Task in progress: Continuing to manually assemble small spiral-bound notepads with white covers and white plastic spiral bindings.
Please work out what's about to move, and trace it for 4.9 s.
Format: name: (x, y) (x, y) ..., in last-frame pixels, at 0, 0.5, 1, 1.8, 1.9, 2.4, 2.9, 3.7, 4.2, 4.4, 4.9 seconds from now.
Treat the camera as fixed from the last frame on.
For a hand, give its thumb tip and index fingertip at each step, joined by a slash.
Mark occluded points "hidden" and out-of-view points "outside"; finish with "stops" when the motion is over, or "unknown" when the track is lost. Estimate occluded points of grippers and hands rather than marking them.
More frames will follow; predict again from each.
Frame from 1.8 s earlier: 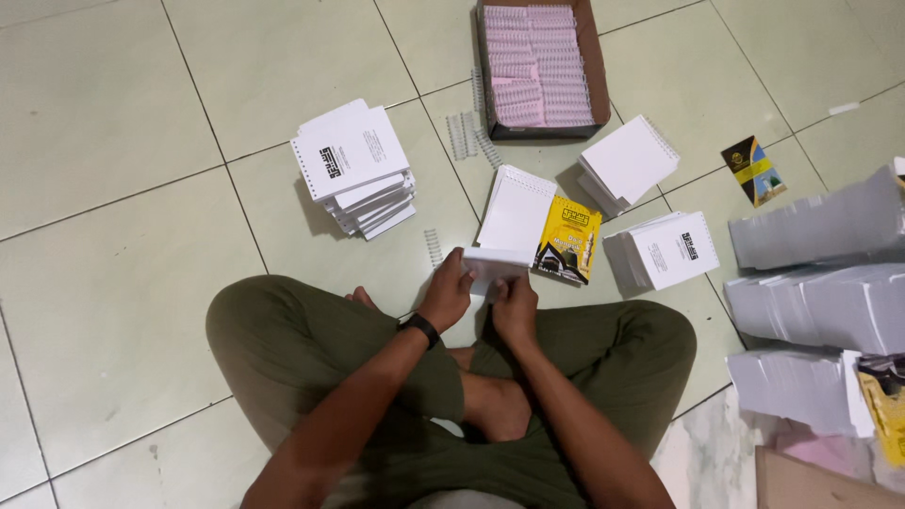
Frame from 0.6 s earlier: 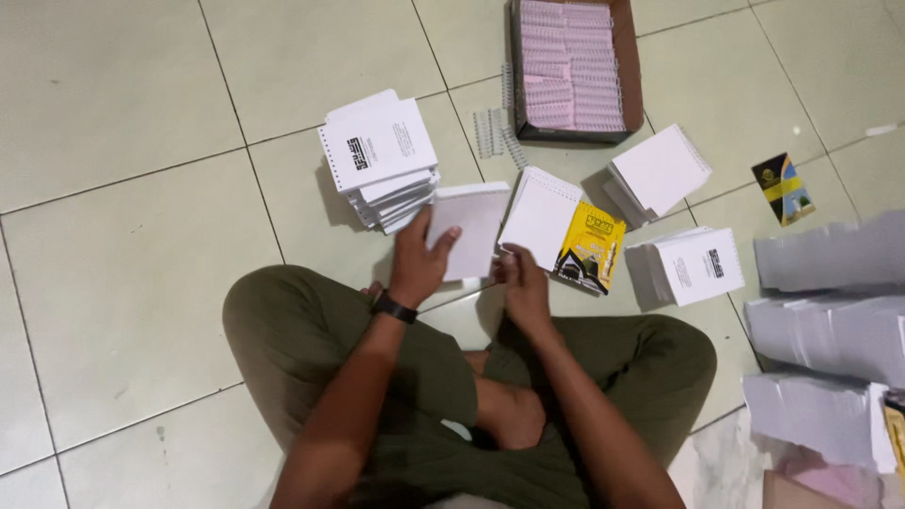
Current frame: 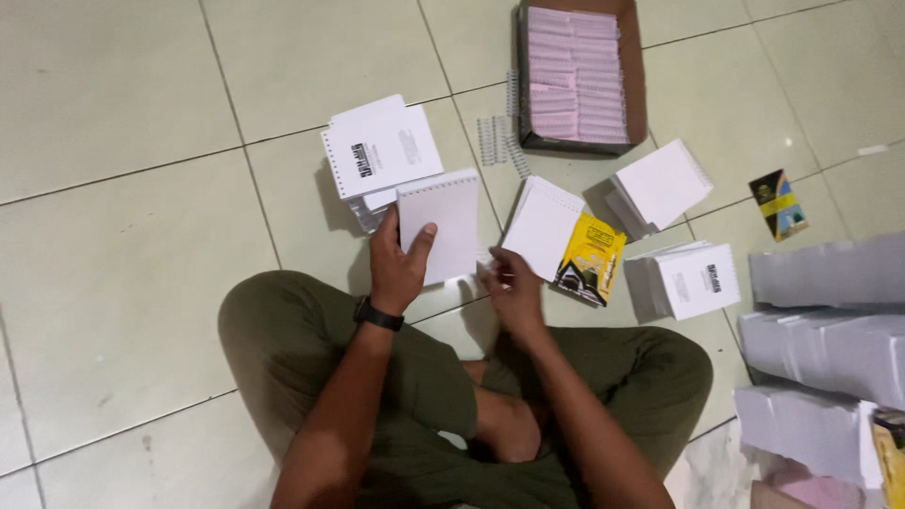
white notepad with blank cover: (440, 228) (507, 326) (509, 327) (512, 332) (512, 328) (508, 329) (508, 329) (506, 326) (504, 322) (502, 319) (501, 316)
white spiral coil: (496, 273) (539, 284) (547, 292) (547, 300) (547, 297) (543, 293) (543, 293) (540, 287) stops
left hand: (434, 219)/(428, 212) (528, 311)/(514, 276) (535, 311)/(517, 275) (531, 320)/(521, 280) (530, 315)/(519, 276) (532, 319)/(525, 281) (526, 317)/(520, 279) (529, 316)/(524, 277) (529, 311)/(520, 271) (524, 311)/(515, 270) (512, 303)/(519, 276)
right hand: (482, 271)/(493, 249) (538, 292)/(542, 273) (546, 285)/(537, 266) (536, 287)/(534, 286) (533, 282)/(532, 281) (532, 282)/(530, 281) (539, 286)/(540, 293) (536, 292)/(543, 298) (543, 295)/(547, 304) (536, 294)/(545, 298) (546, 292)/(545, 294)

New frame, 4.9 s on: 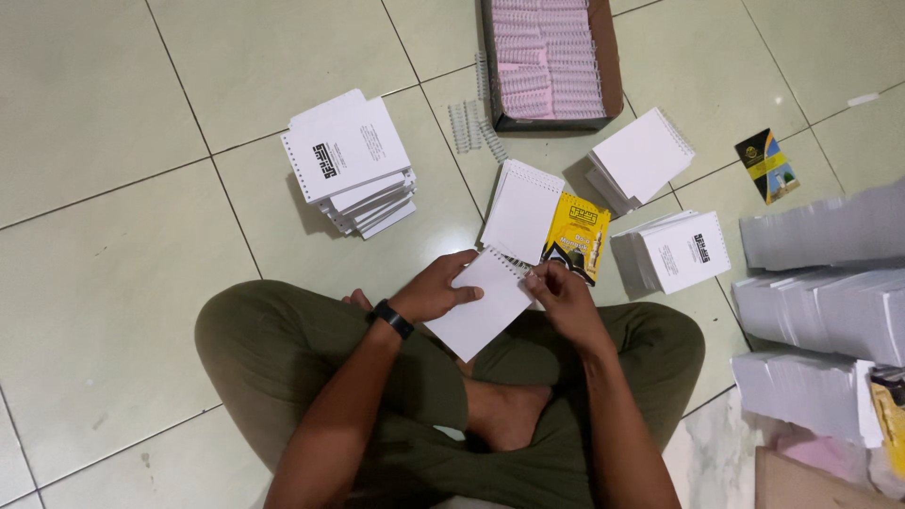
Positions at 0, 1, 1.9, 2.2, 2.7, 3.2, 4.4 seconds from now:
left hand: (489, 292)/(496, 264) (496, 299)/(491, 259) (494, 297)/(489, 259) (495, 299)/(491, 260) (499, 304)/(493, 262) (506, 306)/(501, 263) (499, 309)/(497, 267)
right hand: (526, 277)/(526, 279) (515, 282)/(522, 270) (512, 276)/(523, 266) (515, 289)/(525, 282) (520, 294)/(525, 276) (519, 288)/(517, 276) (515, 296)/(525, 290)

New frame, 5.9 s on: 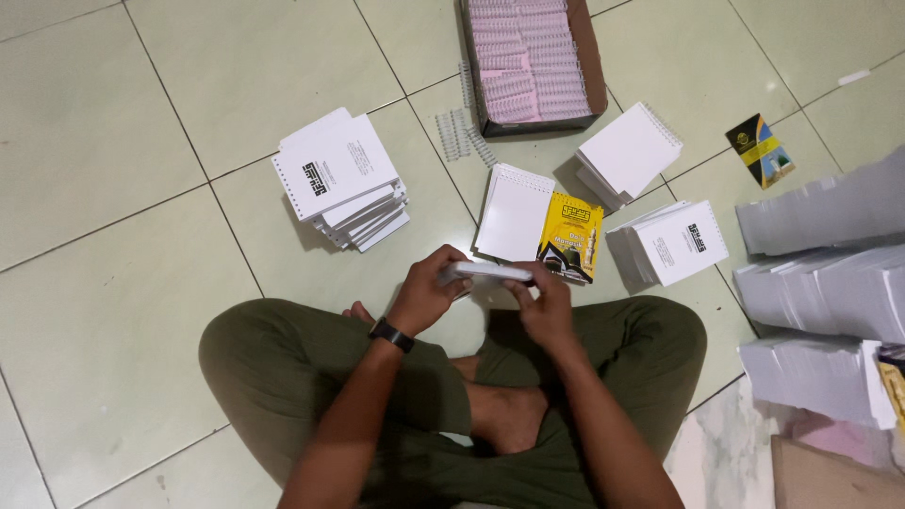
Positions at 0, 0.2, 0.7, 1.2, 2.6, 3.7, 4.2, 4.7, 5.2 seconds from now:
white notepad with blank cover: (488, 273) (481, 280) (629, 162) (632, 142) stops
white spiral coil: hidden (481, 274) (666, 117) hidden (659, 114) stops
punched page stack with black logo: (335, 167) (335, 167) (335, 167) (335, 167) (428, 224) (465, 271) (469, 268) (469, 280) (461, 269)
left hand: (471, 285)/(468, 266) (458, 291)/(459, 273) (464, 266)/(455, 255) (464, 272)/(460, 263) (419, 244)/(414, 228) (445, 280)/(440, 261) (453, 284)/(445, 270) (458, 276)/(451, 257) (454, 266)/(450, 253)
right hand: (505, 282)/(509, 270) (491, 295)/(503, 261) (634, 186)/(654, 173) (611, 171)/(649, 152) (437, 258)/(460, 224) (482, 284)/(488, 277) (475, 297)/(482, 283) (490, 301)/(499, 273) (576, 281)/(568, 261)

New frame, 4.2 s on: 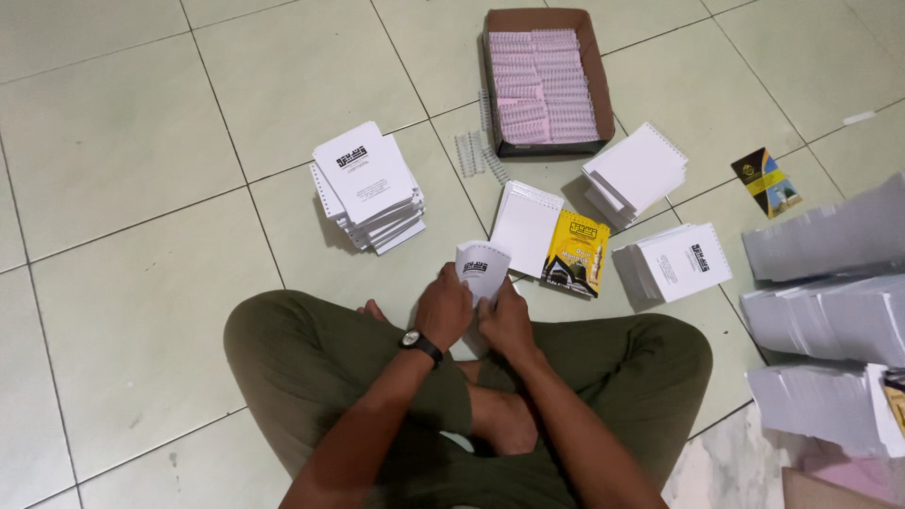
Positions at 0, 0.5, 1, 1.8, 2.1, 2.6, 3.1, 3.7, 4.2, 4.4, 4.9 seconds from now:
punched page stack with black logo: (481, 273) (480, 284) (473, 272) (480, 271) (478, 269) (468, 286) (465, 288) (464, 292) (469, 302) (469, 304) (477, 266)
yellow printed cover: (575, 253) (575, 253) (580, 247) (570, 244) (577, 246) (487, 251) (456, 251) (451, 251) (449, 263) (442, 265) hidden
blank white punched cover: (526, 226) (526, 226) (526, 226) (526, 226) (526, 226) (526, 226) (526, 226) (519, 221) (479, 247) (469, 258) (477, 272)
left hand: (465, 285)/(458, 272) (470, 278)/(464, 261) (467, 268)/(464, 256) (474, 266)/(473, 255) (471, 261)/(470, 253) (463, 252)/(470, 248) (445, 244)/(442, 247) (433, 243)/(433, 244) (441, 235)/(455, 240) (460, 256)/(456, 244) (458, 276)/(457, 253)
right hand: (485, 299)/(492, 287) (499, 301)/(509, 278) (583, 292)/(576, 273) (595, 245)/(590, 250) (568, 285)/(569, 279) (501, 284)/(486, 269) (507, 257)/(506, 235) (521, 259)/(515, 254) (487, 285)/(472, 267) (474, 289)/(471, 264) (483, 290)/(489, 284)

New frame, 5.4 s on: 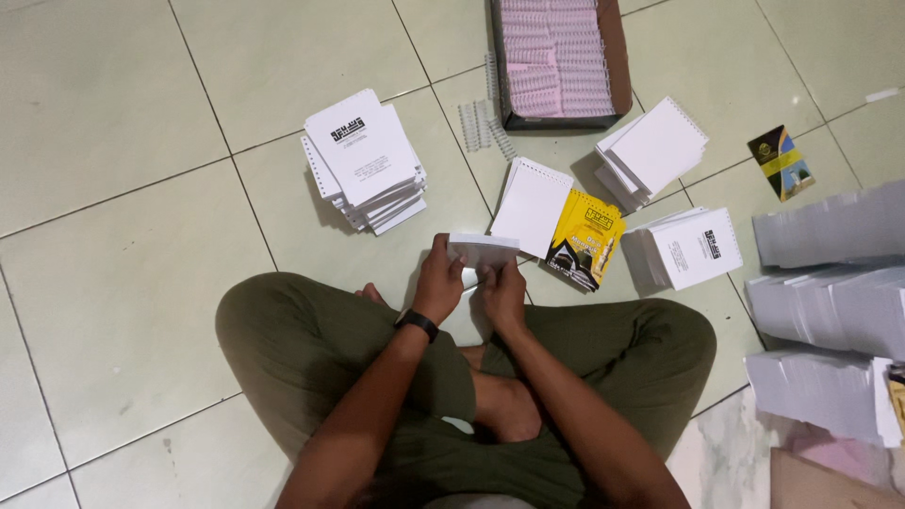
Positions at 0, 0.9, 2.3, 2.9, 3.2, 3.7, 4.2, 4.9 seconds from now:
punched page stack with black logo: (482, 250) (453, 240) (428, 200) (406, 189) (404, 191) (443, 235) (482, 276) (474, 290)
blank white punched cover: (482, 257) (450, 238) (424, 204) (398, 192) (396, 194) (436, 237) (477, 275) (467, 289)
white spiral coil: (502, 140) (499, 140) (485, 291) (467, 292) (487, 271) (507, 274) (573, 235) (506, 244)
white spiral coil: (482, 123) (482, 123) (469, 282) (439, 274) (446, 290) (446, 290) hidden hidden
left hand: (459, 259)/(458, 243) (447, 236)/(423, 217) (413, 215)/(395, 180) (392, 198)/(384, 182) (391, 198)/(381, 177) (432, 233)/(416, 203) (483, 266)/(468, 229) (480, 273)/(471, 234)
right hand: (491, 271)/(496, 264) (497, 180)/(506, 159) (478, 297)/(499, 282) (447, 317)/(477, 268) (467, 289)/(501, 270) (505, 292)/(512, 262) (577, 241)/(594, 214) (505, 245)/(496, 223)

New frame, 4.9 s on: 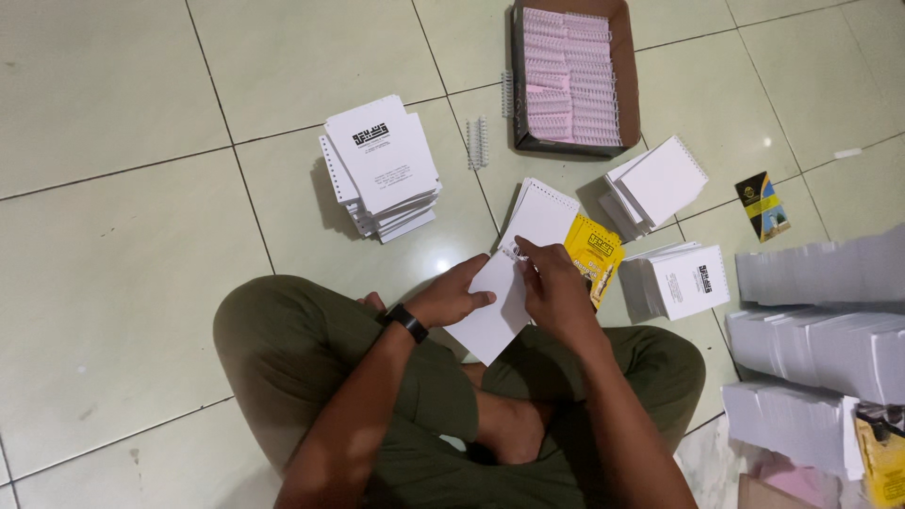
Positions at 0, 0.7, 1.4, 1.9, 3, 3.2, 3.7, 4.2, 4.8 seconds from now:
punched page stack with black logo: (489, 308) (497, 318) (496, 321) stops
blank white punched cover: (489, 308) (497, 318) (496, 321) stops
white spiral coil: (523, 264) (532, 280) stops
left hand: (500, 292)/(488, 250) (512, 306)/(502, 260) (506, 308)/(497, 263) (512, 311)/(506, 265) (510, 315)/(510, 268) (513, 314)/(508, 267) (512, 314)/(505, 265) (515, 313)/(508, 265) (504, 316)/(511, 285)
right hand: (527, 266)/(519, 243) (523, 279)/(519, 257) (517, 264)/(517, 268) (522, 268)/(521, 276) (519, 277)/(525, 279) (521, 286)/(529, 291) (529, 285)/(534, 297) (534, 297)/(542, 303) (546, 292)/(550, 311)

